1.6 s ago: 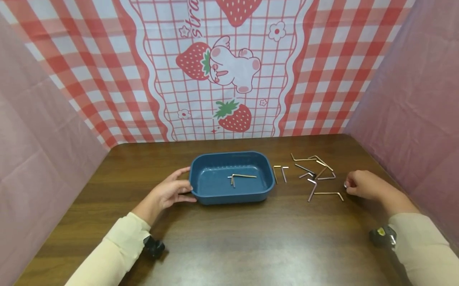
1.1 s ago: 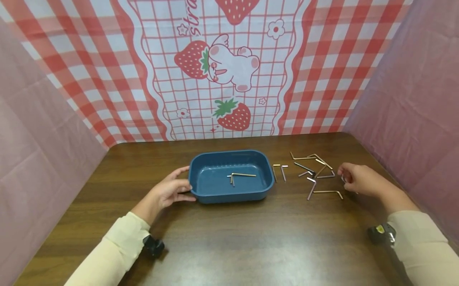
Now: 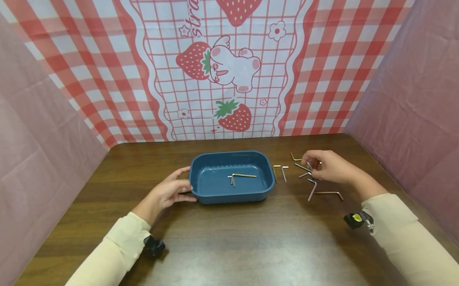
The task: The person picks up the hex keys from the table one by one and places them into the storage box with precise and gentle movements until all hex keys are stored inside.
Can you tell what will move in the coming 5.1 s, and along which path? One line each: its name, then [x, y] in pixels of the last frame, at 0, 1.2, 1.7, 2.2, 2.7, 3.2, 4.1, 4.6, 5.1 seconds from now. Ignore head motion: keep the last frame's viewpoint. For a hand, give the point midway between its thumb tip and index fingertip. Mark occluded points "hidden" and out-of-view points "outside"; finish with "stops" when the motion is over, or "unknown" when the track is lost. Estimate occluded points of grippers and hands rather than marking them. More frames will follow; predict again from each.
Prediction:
silver hex key: [310, 166] [270, 155] [249, 157] [240, 167] [241, 173] [243, 178] stops
right hand: [311, 169] [267, 155] [247, 158] [236, 168] [242, 170] [241, 168] [248, 165] [261, 163] [283, 164]

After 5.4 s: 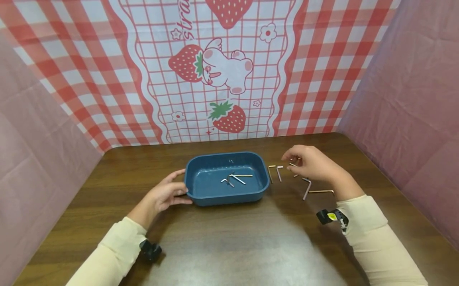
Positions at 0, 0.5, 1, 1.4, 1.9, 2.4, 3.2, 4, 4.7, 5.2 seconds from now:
long gold hex key: [322, 191] [322, 191] [322, 191] [322, 191] [315, 191] [315, 192] [305, 181] [281, 161] [250, 155] [235, 163]
right hand: [290, 165] [305, 176] [320, 186] [326, 190] [325, 190] [324, 191] [313, 182] [289, 162] [255, 157] [240, 163]

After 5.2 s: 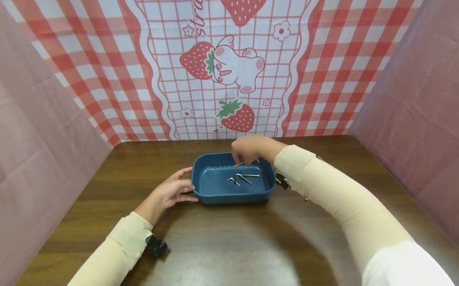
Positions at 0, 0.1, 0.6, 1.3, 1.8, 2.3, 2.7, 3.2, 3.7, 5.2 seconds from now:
long gold hex key: [242, 163] [239, 165] [227, 173] [239, 176] stops
right hand: [248, 163] [244, 164] [235, 170] [235, 168] [240, 167] [249, 165] [262, 157] [287, 160] [304, 174] [313, 193]

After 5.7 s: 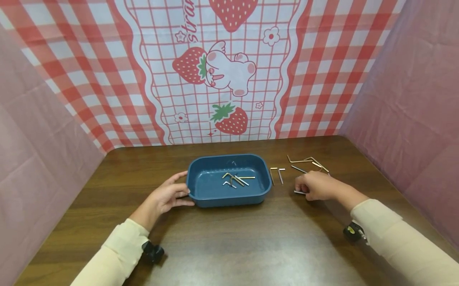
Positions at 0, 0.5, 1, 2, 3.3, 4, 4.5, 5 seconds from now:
thick silver hex key: [301, 192] [300, 187] [293, 178] [269, 169] [234, 166] [229, 175] [243, 178] [243, 178]
right hand: [307, 193] [306, 187] [299, 179] [274, 170] [240, 166] [238, 173] [241, 168] [242, 169]

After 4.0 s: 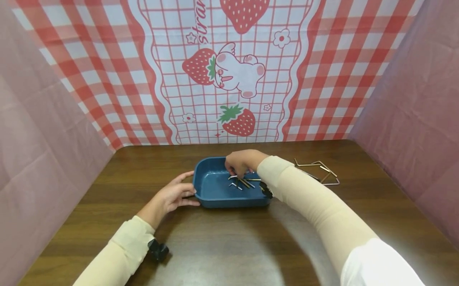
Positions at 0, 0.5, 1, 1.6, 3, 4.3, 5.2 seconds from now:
thick silver hex key: [235, 176] [250, 180] stops
right hand: [244, 175] [247, 170] [248, 171] [252, 165] [290, 162] [294, 178] [296, 175]

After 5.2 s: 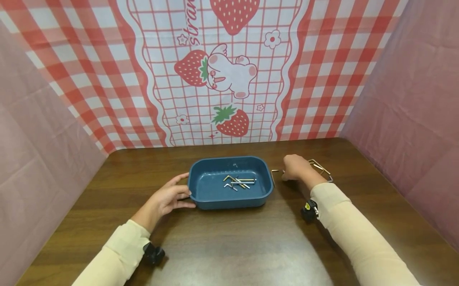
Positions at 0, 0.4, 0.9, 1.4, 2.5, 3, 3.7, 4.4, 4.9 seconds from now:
thin silver hex key: [284, 172] [288, 167] [285, 160] [279, 157] [243, 167] [230, 176] [221, 189] stops
right hand: [291, 174] [293, 169] [289, 164] [282, 160] [242, 168] [232, 175] [223, 180] [226, 175] [227, 174]

